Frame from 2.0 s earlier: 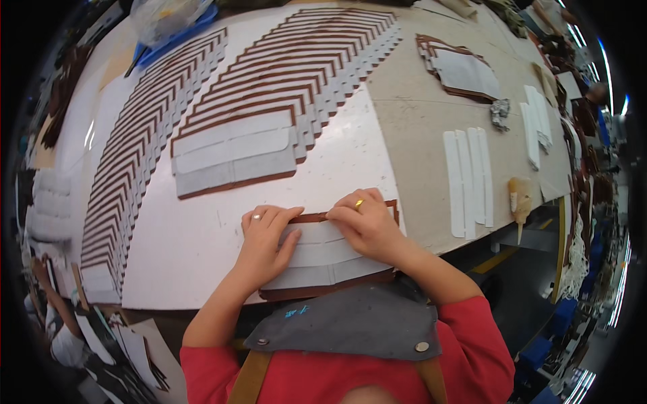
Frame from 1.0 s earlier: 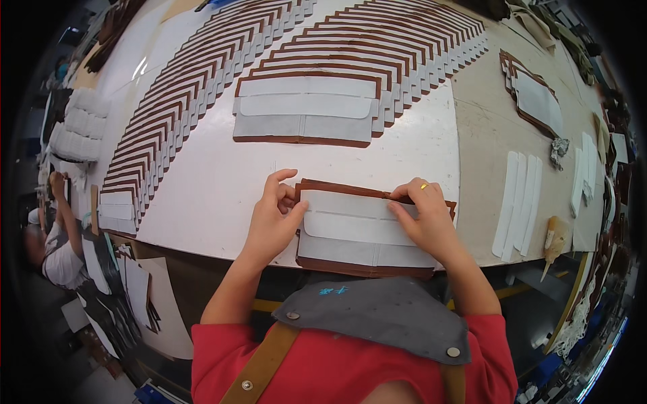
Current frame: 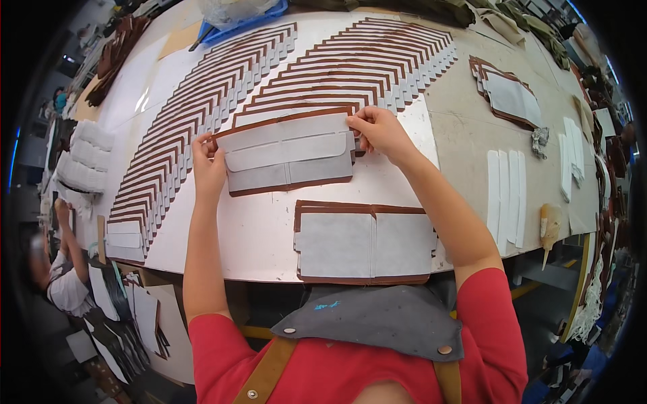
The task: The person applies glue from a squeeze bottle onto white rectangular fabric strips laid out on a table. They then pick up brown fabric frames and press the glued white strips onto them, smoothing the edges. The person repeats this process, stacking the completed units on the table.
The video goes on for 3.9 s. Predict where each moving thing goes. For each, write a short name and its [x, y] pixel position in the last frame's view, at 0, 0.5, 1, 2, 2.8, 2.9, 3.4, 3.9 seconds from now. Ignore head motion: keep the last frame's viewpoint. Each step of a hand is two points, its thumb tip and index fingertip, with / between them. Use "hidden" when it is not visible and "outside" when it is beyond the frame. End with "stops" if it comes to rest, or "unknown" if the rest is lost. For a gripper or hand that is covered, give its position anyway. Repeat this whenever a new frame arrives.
white slotted fabric strip: [497, 200] [497, 200] [497, 200] [419, 152] [372, 245] stops
left hand: [221, 151]/[212, 136] [227, 140]/[215, 127] [214, 138]/[205, 128] [349, 186]/[346, 166] [315, 261]/[310, 250] [314, 259]/[312, 242] [316, 256]/[314, 234] [316, 256]/[315, 234]
right hand: [348, 124]/[354, 132] [348, 126]/[356, 132] [421, 121]/[425, 121] [488, 145]/[481, 137] [430, 256]/[433, 238] [428, 255]/[429, 238] stops

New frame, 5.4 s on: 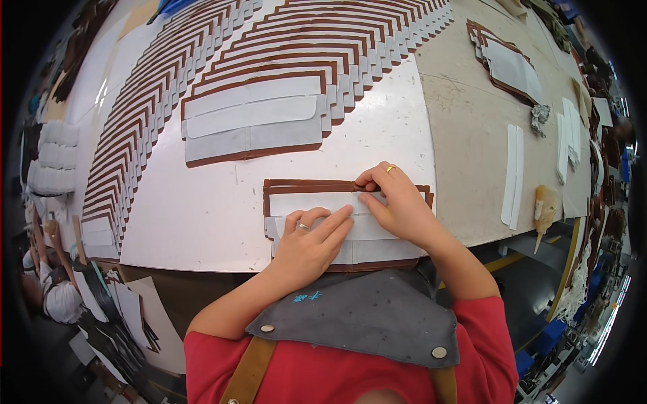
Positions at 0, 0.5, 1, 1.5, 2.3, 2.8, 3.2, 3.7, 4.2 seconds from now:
brown-edged fabric panel: [349, 227] [349, 227] [349, 227] [341, 224] [243, 131] stops
white slotted fabric strip: [351, 215] [351, 215] [351, 215] [338, 217] [240, 117] stops
white slotted fabric strip: [514, 177] [514, 177] [514, 177] [514, 177] [514, 177] [514, 177] [502, 174] [506, 177] [409, 143]
left hand: [335, 239]/[347, 223] [336, 240]/[345, 226] [337, 240]/[345, 226] [273, 207]/[256, 179] [182, 118]/[169, 107] [173, 121]/[163, 113] [188, 100]/[184, 86] [226, 123]/[227, 106] [326, 193]/[333, 174]
right hand: [365, 197]/[363, 186] [367, 196]/[366, 192] [367, 196]/[365, 186] [368, 198]/[369, 188] [310, 97]/[317, 77] [354, 94]/[352, 79] [508, 135]/[509, 135] [511, 129]/[511, 126] [490, 152]/[488, 133]

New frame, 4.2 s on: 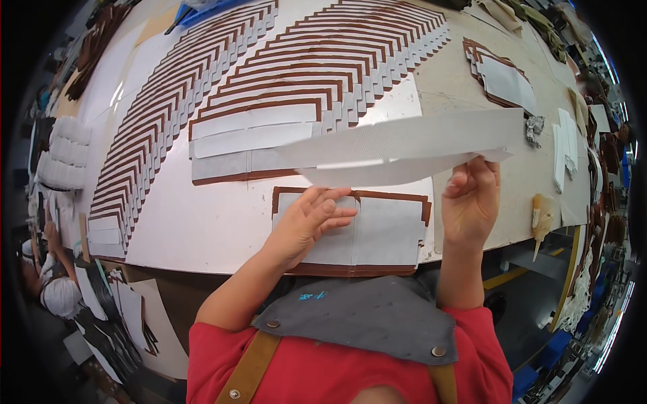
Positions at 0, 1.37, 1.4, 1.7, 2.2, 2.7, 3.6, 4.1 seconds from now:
brown-edged fabric panel: [352, 231] [352, 231] [352, 231] [352, 231] [352, 231] [352, 231] [351, 231] [327, 224]
white slotted fabric strip: [404, 151] [354, 221] [352, 220] [352, 221] [351, 222] [352, 221] [351, 220] [326, 214]
left hand: [330, 200]/[337, 184] [292, 233]/[292, 216] [292, 233]/[292, 216] [295, 232]/[294, 215] [289, 234]/[291, 216] [336, 243]/[351, 225] [315, 228]/[316, 204] [263, 209]/[249, 182]
right hand: [479, 158]/[476, 141] [412, 242]/[413, 226] [412, 243]/[412, 226] [412, 243]/[412, 226] [409, 242]/[410, 217] [382, 226]/[375, 214] [370, 201]/[369, 199] [377, 203]/[373, 185]

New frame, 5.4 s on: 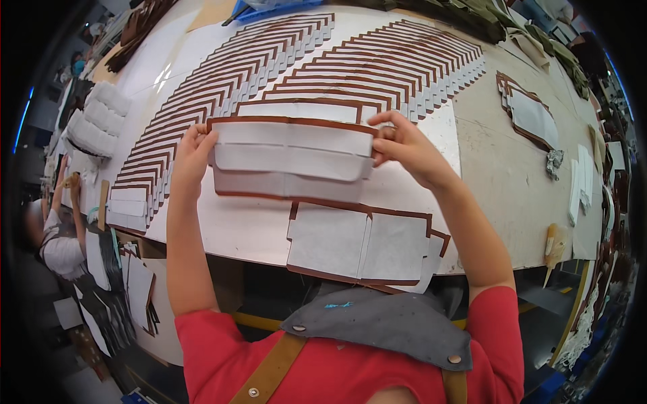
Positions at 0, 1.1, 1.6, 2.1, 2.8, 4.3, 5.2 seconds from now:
brown-edged fabric panel: [290, 160] [285, 142] [283, 140] [289, 152] [293, 150] [290, 145] [290, 145]
white slotted fabric strip: [290, 147] [286, 129] [284, 130] [290, 141] [294, 138] stops
left hand: [215, 132]/[216, 129] [240, 128]/[229, 117] [233, 126]/[227, 120] [236, 135]/[236, 128] [242, 133]/[238, 127] [322, 138]/[322, 118] [317, 135]/[320, 114]
right hand: [374, 143]/[369, 126] [362, 109]/[368, 103] [357, 110]/[359, 117] [369, 119]/[372, 124] [371, 118]/[375, 122] [324, 99]/[325, 101] [429, 112]/[431, 112]

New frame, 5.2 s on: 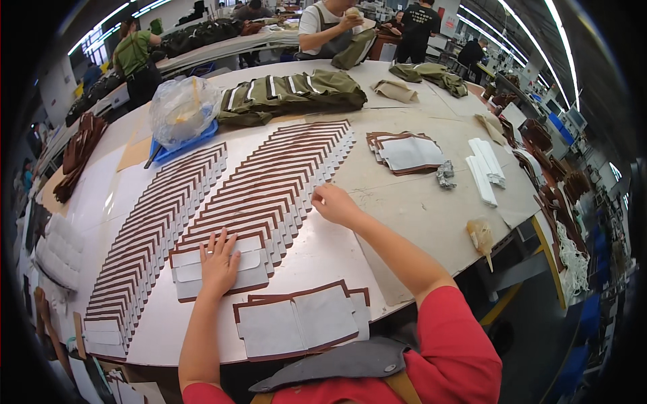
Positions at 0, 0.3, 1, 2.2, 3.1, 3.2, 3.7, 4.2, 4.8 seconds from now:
brown-edged fabric panel: [296, 321] [296, 321] [306, 331] [334, 330] [368, 280] [372, 278] [385, 270] stops
brown-edged fabric panel: [360, 312] [360, 312] [360, 312] [334, 297] [364, 253] [368, 251] [369, 244] stops
glue squeeze bottle: [480, 236] [480, 236] [480, 236] [480, 236] [480, 236] [480, 236] [510, 208] [512, 216] [512, 216]
white slotted fabric strip: hidden hidden hidden hidden hidden hidden hidden [474, 177] [507, 181]
left hand: [237, 253]/[235, 236] [268, 278]/[261, 255] [299, 305]/[296, 297] [295, 319]/[292, 307] [292, 279]/[293, 260] [296, 278]/[298, 258] [305, 272]/[309, 261] [367, 254]/[373, 243] [466, 230]/[473, 215]
right hand: [315, 202]/[317, 201] [345, 286]/[338, 261] [335, 298]/[334, 289] [366, 298]/[368, 289] [429, 216]/[429, 213] [460, 208]/[463, 199] [503, 211]/[508, 197] [471, 188]/[475, 189] [509, 200]/[506, 203]

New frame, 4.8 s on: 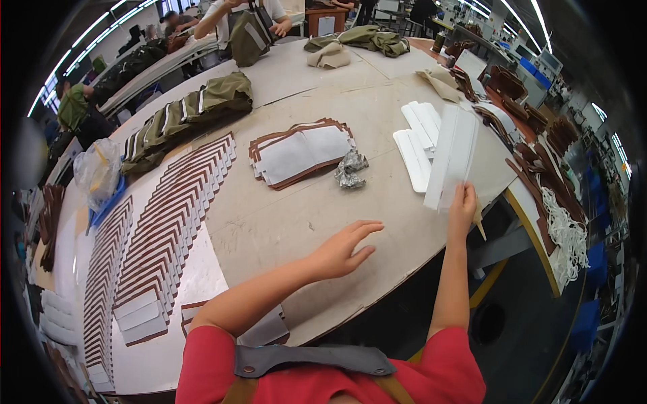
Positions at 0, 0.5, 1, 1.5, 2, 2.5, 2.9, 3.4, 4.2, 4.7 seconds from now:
white slotted fabric strip: [452, 159] [360, 205] [289, 224] [244, 252] [287, 271] [283, 260] stops
white slotted fabric strip: [452, 159] [360, 204] [306, 220] [420, 216] [324, 236] [329, 243] [329, 242] [326, 239] [335, 247] [336, 248]
white slotted fabric strip: [452, 159] [360, 204] [315, 219] [413, 220] [331, 235] [336, 240] [335, 240] [337, 238] [438, 188] [374, 222]
left hand: [372, 251]/[383, 227] [359, 256]/[358, 233] [324, 271]/[331, 255] [243, 253]/[251, 248] [284, 282]/[279, 259] [331, 279]/[338, 259] [327, 275]/[334, 253] [334, 269]/[331, 257] [329, 270]/[333, 259] [329, 275]/[333, 264]
right hand: [459, 184]/[456, 188] [359, 262]/[356, 259] [328, 273]/[325, 272] [425, 226]/[423, 224] [332, 257]/[335, 259] [343, 252]/[342, 257] [340, 252]/[339, 259] [344, 250]/[343, 253] [447, 216]/[448, 208] [376, 247]/[374, 241]

